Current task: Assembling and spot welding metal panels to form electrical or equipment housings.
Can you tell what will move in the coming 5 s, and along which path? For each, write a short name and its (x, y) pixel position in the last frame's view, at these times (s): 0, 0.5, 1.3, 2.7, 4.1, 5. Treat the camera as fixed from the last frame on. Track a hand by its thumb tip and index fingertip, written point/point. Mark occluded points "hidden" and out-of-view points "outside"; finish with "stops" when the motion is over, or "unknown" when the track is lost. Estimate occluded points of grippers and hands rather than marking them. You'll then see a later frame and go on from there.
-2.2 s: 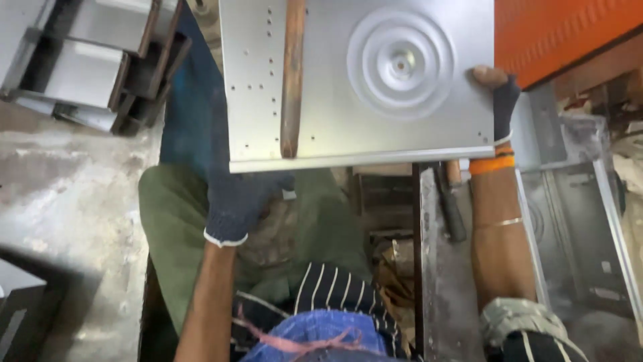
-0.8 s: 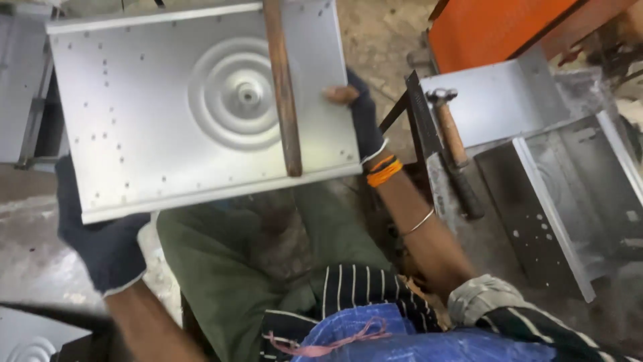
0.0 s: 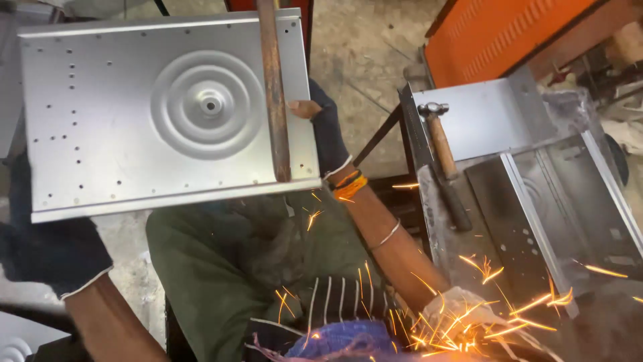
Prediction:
metal housing with embossed rings: (169, 114) (308, 117) (300, 160) (328, 154) (326, 141) (331, 172)
left hand: (7, 187)/(50, 147) (205, 174)/(227, 152) (241, 135)/(233, 129) (262, 146)/(256, 132) (248, 124)/(249, 119) (252, 155)/(250, 151)
right hand: (295, 100)/(289, 75) (417, 115)/(407, 111) (294, 131)/(305, 132) (286, 136)/(314, 144) (281, 124)/(308, 139) (280, 159)/(310, 167)

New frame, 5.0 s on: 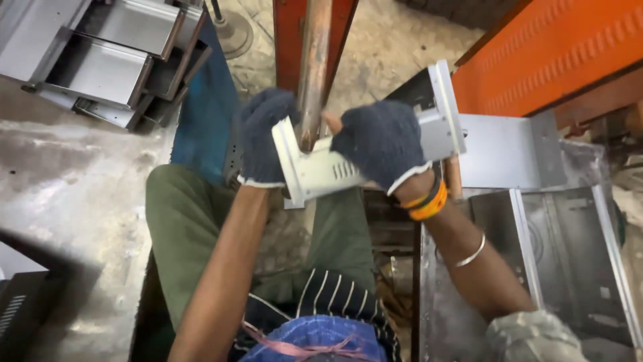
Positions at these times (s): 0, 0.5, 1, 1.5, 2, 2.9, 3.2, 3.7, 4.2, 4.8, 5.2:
metal housing with embossed rings: (367, 146) (364, 222) (296, 228) (236, 131) (234, 100) (254, 84) (262, 72) (255, 80) (251, 89) (351, 211) (622, 224)
left hand: (294, 112)/(293, 107) (255, 160)/(267, 150) (148, 194)/(168, 213) (288, 108)/(255, 137) (281, 83)/(256, 103) (299, 69)/(270, 87) (307, 54)/(284, 74) (303, 65)/(279, 80) (302, 75)/(277, 85) (358, 174)/(330, 204) (567, 309)/(585, 268)
right hand: (324, 120)/(348, 137) (327, 178)/(350, 195) (453, 188)/(409, 183) (346, 116)/(330, 114) (335, 95)/(335, 112) (352, 88)/(344, 104) (362, 73)/(349, 91) (362, 92)/(350, 107) (363, 94)/(345, 108) (415, 116)/(408, 156) outside

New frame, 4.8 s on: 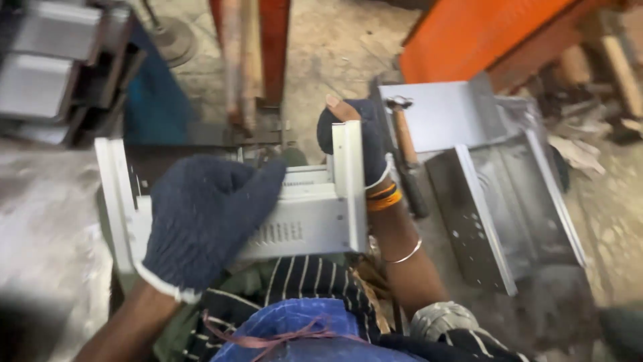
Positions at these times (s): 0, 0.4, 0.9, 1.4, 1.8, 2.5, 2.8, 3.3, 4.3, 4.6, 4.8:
metal housing with embossed rings: (241, 206) (456, 166) (535, 189) (515, 181) stops
stack of nested metal housings: hidden hidden hidden hidden outside outside outside outside (9, 280) outside outside
left hand: (277, 168)/(258, 204) (486, 258)/(495, 216) (443, 219)/(439, 204) (239, 187)/(234, 175) outside outside outside outside outside outside outside
right hand: (333, 101)/(336, 142) (589, 136)/(567, 149) (569, 192)/(553, 211) (239, 209)/(244, 197) (44, 301)/(58, 284) (50, 316)/(68, 299) (29, 351)/(43, 332) outside (10, 290)/outside outside outside

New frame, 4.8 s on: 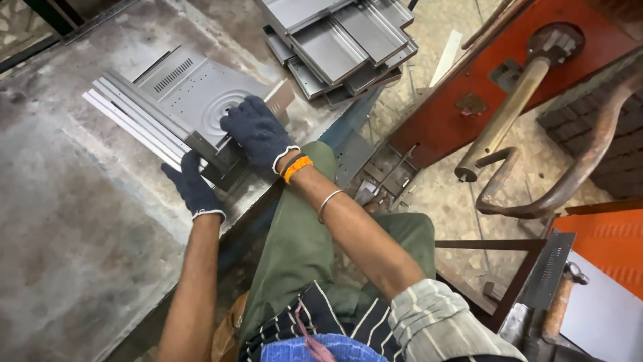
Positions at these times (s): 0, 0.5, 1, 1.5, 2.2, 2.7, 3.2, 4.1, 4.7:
metal housing with embossed rings: (199, 109) (221, 115) (547, 140) (636, 300) (543, 183) (546, 176) (537, 185) (550, 182) (559, 191)
narrow flanged metal side panel: (299, 10) (299, 10) (299, 10) (299, 10) (299, 10) (299, 10) (299, 10) (340, 32) (408, 123)
left hand: (186, 158)/(163, 167) (186, 186)/(155, 186) (417, 191)/(414, 144) (523, 333)/(517, 309) (462, 231)/(457, 238) (484, 242)/(483, 240) (389, 125)/(385, 128) (343, 73)/(334, 66) (360, 153)/(371, 134)
right hand: (238, 138)/(223, 121) (232, 129)/(222, 111) (617, 239)/(618, 175) outside/(555, 327) (462, 248)/(453, 235) (478, 250)/(481, 232) (455, 247)/(455, 242) (472, 239)/(488, 226) (492, 247)/(507, 233)

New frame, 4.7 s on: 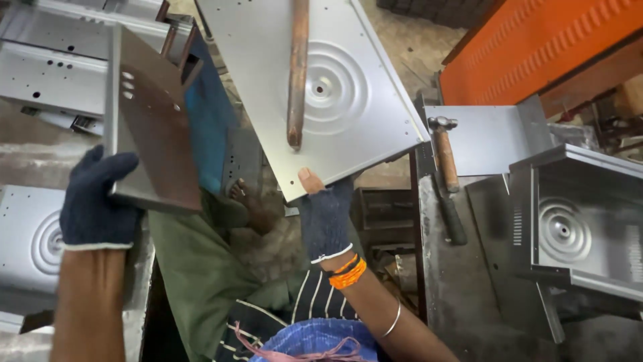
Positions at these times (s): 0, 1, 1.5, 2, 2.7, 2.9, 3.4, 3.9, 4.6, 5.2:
metal housing with embossed rings: (313, 80) (301, 77) (293, 79) (294, 80) (300, 83) (297, 82) (308, 57) (310, 45) (283, 97) (315, 110)
narrow flanged metal side panel: (151, 121) (185, 134) (228, 133) (226, 115) (229, 108) (226, 110) (236, 93) (241, 85) (232, 152) (308, 196)
left hand: (133, 182)/(124, 158) (186, 173)/(199, 178) (220, 156)/(243, 161) (213, 137)/(240, 133) (235, 136)/(245, 118) (261, 140)/(247, 106) (260, 110)/(231, 65) (266, 91)/(235, 48) (308, 186)/(285, 165) (180, 147)/(181, 127)
right hand: (303, 171)/(315, 146) (294, 175)/(305, 146) (290, 177)/(300, 152) (290, 179)/(295, 166) (293, 172)/(301, 155) (295, 172)/(306, 146) (333, 130)/(331, 119) (335, 116)/(335, 107) (362, 155)/(355, 145) (417, 142)/(409, 129)

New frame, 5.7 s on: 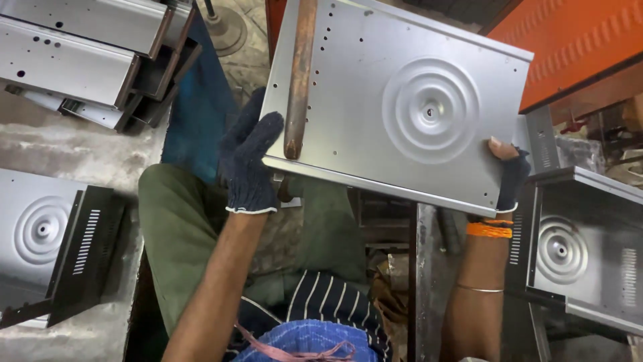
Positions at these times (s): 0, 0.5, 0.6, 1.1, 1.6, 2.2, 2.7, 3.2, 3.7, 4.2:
metal housing with embossed rings: (397, 103) (408, 103) (409, 103) (418, 97) (421, 94) (372, 92) (311, 103) (281, 91) (223, 83) (241, 77)
narrow flanged metal side panel: (380, 187) (387, 189) (389, 189) (404, 181) (405, 185) (361, 181) (303, 190) (273, 181) (216, 171) (237, 167)
left hand: (274, 122)/(263, 94) (278, 124)/(268, 96) (282, 129)/(270, 102) (342, 182)/(284, 102) (332, 187)/(281, 117) (282, 175)/(255, 131) (241, 177)/(187, 108) (200, 172)/(144, 108) (73, 149)/(78, 111) (51, 171)/(100, 113)
right hand: (495, 144)/(481, 120) (499, 142)/(490, 131) (502, 141)/(494, 134) (522, 123)/(506, 106) (519, 126)/(507, 118) (466, 115)/(453, 109) (436, 114)/(413, 101) (391, 108)/(383, 90) (336, 99)/(341, 71) (361, 97)/(357, 62)

